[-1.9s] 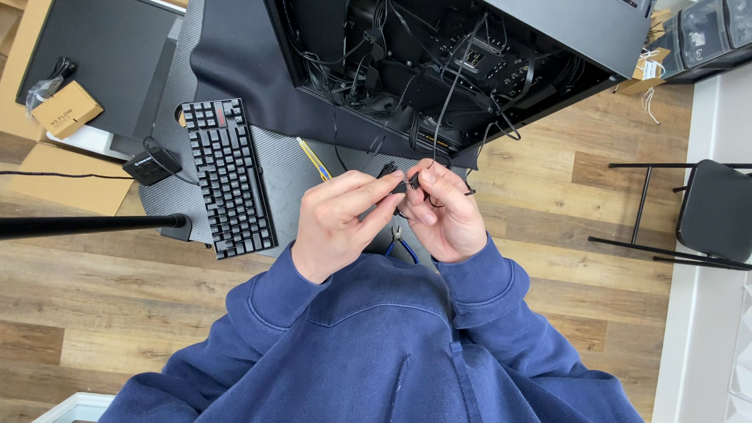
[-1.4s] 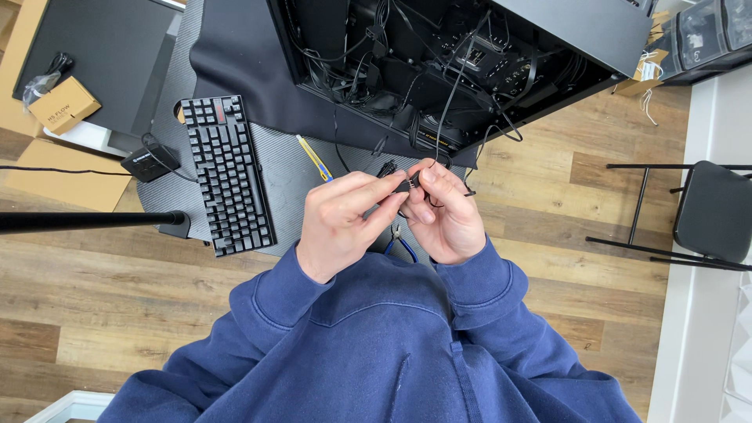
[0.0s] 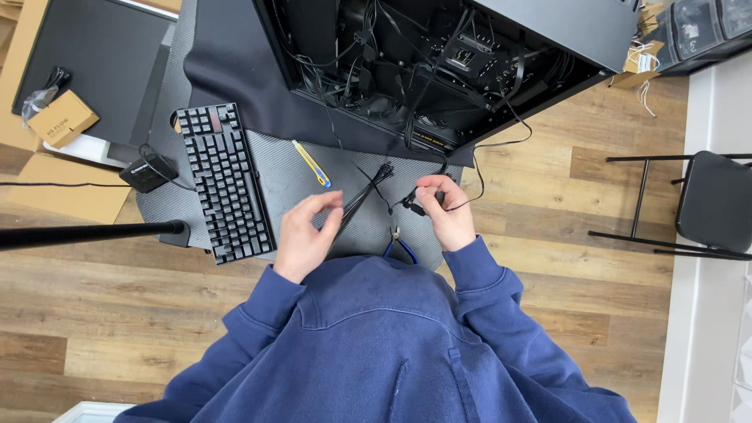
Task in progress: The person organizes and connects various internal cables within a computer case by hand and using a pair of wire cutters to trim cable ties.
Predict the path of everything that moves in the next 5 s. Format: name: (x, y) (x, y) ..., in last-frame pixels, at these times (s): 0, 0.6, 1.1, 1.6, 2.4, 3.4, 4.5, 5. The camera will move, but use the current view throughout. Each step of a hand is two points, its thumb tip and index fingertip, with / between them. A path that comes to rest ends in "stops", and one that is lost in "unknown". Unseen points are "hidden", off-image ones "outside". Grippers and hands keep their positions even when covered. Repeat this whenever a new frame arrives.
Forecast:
thin black cable with connector: (438, 196) (411, 220) (380, 240) (348, 232) (335, 194) (374, 201) hidden hidden
bunch of black case cables: (452, 65) (452, 65) (452, 65) (452, 65) (452, 65) (452, 65) (471, 47) (470, 34)
left hand: (339, 209)/(341, 194) (349, 232)/(353, 224) (382, 253)/(378, 232) (348, 239)/(345, 235) (333, 199)/(329, 195) (372, 213)/(365, 183) (463, 40)/(458, 48) (495, 41)/(465, 55)
right hand: (419, 189)/(419, 181) (410, 211)/(407, 204) (372, 235)/(362, 226) (399, 235)/(398, 222) (424, 243)/(424, 237) (456, 224)/(468, 214) (460, 71)/(461, 67) (432, 86)/(432, 80)

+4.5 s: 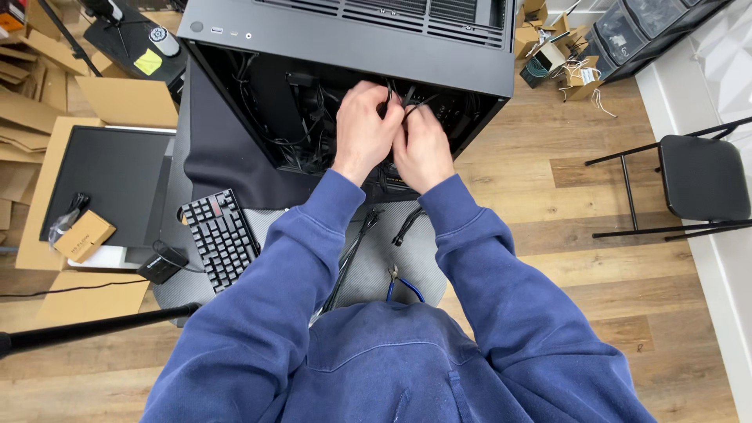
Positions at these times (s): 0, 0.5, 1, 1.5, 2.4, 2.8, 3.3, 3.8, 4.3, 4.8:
bunch of black case cables: (399, 106) (395, 99) (406, 107) (392, 102) (394, 100) (385, 104) (393, 123) (391, 135) (389, 159) (394, 160)
left hand: (394, 102)/(394, 108) (415, 98)/(400, 112) (406, 106)/(406, 131) (389, 130)/(387, 131) (400, 98)/(394, 101) (397, 104)/(383, 115) (399, 99)/(404, 120) (382, 106)/(389, 116) (364, 111)/(375, 121) (373, 101)/(384, 120)
right hand: (400, 123)/(401, 120) (384, 139)/(383, 135) (440, 104)/(421, 107) (378, 94)/(387, 114) (384, 120)/(385, 118) (358, 133)/(364, 120) (437, 241)/(434, 243) (573, 266)/(562, 272) (639, 241)/(626, 245) (604, 228)/(593, 233)

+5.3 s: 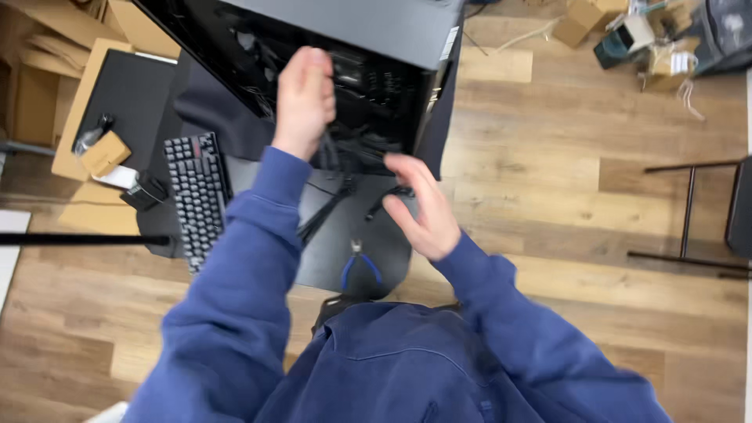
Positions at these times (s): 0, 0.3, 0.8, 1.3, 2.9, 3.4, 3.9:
bunch of black case cables: (329, 106) (320, 71) (330, 63) (323, 60) hidden hidden hidden
right hand: (388, 197)/(387, 163) (313, 144)/(316, 144) (318, 135)/(326, 126) (323, 155)/(335, 140) (550, 241)/(546, 241) (609, 159)/(602, 160) (559, 100)/(554, 104)

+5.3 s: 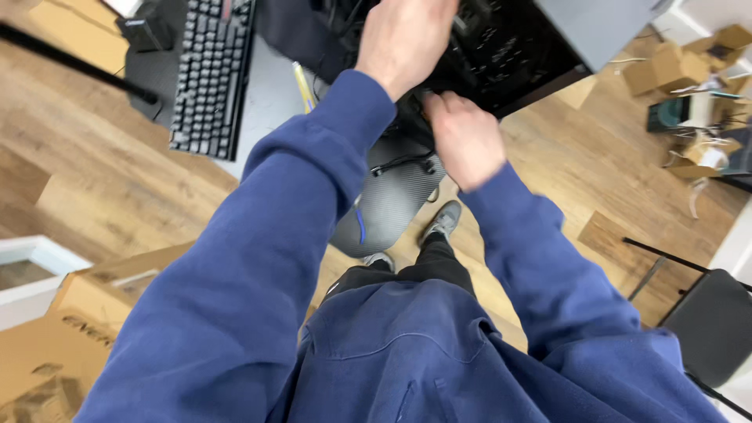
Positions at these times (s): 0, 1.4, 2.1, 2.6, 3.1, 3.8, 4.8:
black zip tie: hidden (529, 99) outside outside outside outside outside
left hand: outside/(438, 5) outside/(445, 2) outside/(438, 3) outside/(438, 3) outside outside outside
right hand: (441, 122)/(436, 118) (596, 149)/(578, 149) outside outside outside outside outside

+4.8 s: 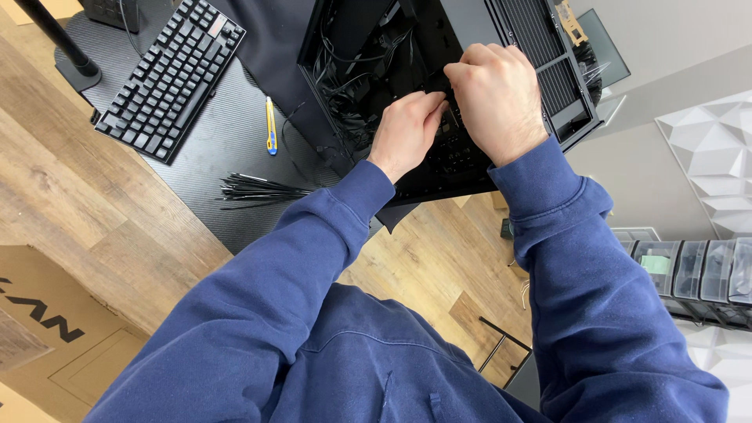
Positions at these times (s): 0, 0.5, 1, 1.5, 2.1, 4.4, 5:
bunch of black case cables: (447, 99) (450, 95) (451, 96) (448, 94) (448, 97) (451, 100) (462, 100)
black zip tie: (450, 87) (460, 76) (460, 79) (456, 79) (455, 81) hidden (485, 105)
left hand: (444, 105)/(443, 107) (445, 104)/(443, 110) (445, 104)/(440, 113) (444, 104)/(440, 113) (445, 104)/(440, 112) (448, 106)/(436, 122) (453, 106)/(446, 116)
right hand: (463, 83)/(462, 93) (474, 61)/(457, 51) (465, 71)/(459, 59) (462, 67)/(456, 62) (464, 70)/(454, 65) unknown

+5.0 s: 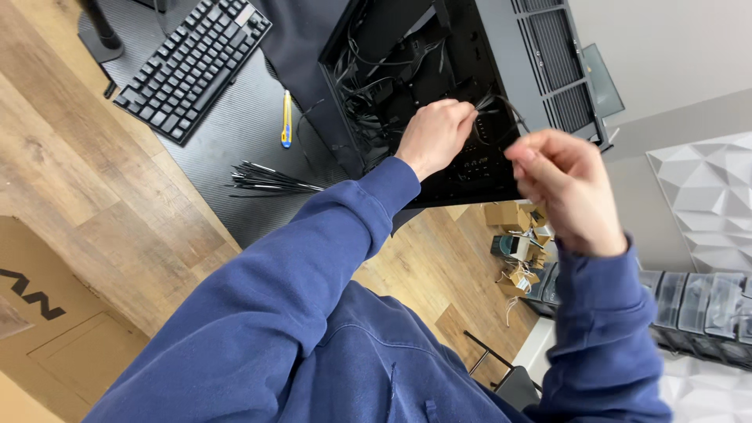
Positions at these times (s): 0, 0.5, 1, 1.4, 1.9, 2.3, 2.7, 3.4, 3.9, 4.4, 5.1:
black zip tie: (511, 112) (512, 112) (495, 150) (527, 152) (513, 148) (518, 146) (514, 147) (516, 129) (508, 127) (509, 141) (500, 163)
left hand: (473, 112)/(465, 122) (472, 111)/(456, 125) (469, 114)/(456, 126) (471, 112)/(452, 128) (470, 115)/(455, 131) (469, 114)/(458, 129) (467, 113)/(449, 127) (467, 113)/(449, 125) (468, 114)/(449, 126) (466, 115)/(461, 117) (465, 116)/(464, 114)
right hand: (515, 148)/(506, 156) (556, 124)/(511, 162) (511, 173)/(493, 207) (555, 189)/(534, 231) (545, 176)/(529, 187) (535, 175)/(533, 177) (519, 171)/(529, 163) (521, 151)/(528, 140) (515, 146)/(519, 139) (519, 163)/(520, 168) (515, 178)/(495, 216)

